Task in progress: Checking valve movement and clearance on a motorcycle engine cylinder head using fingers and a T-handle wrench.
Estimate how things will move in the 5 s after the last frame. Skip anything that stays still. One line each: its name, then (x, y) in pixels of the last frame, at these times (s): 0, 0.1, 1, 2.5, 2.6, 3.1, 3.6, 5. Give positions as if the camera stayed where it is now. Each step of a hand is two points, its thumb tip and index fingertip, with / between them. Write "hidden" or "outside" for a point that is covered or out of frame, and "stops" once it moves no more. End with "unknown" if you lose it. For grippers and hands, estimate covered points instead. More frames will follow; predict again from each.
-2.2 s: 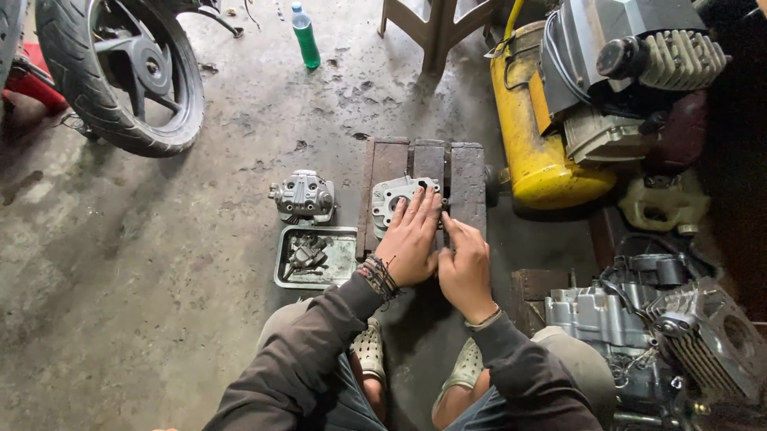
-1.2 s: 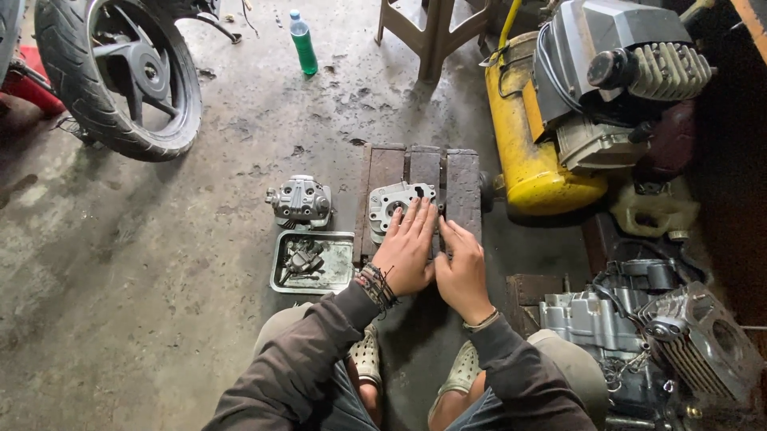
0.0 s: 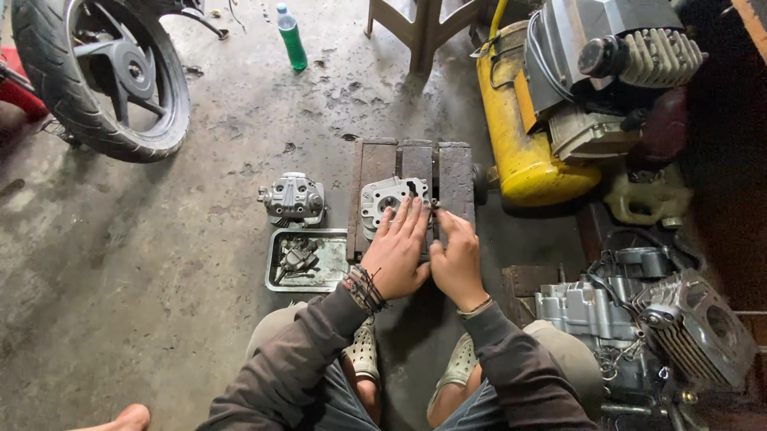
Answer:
left hand: (426, 269)/(424, 208) (424, 266)/(424, 208) (426, 269)/(426, 210) (424, 269)/(425, 209) (424, 263)/(424, 206) (423, 266)/(423, 208) (425, 271)/(426, 210) (430, 253)/(424, 198)

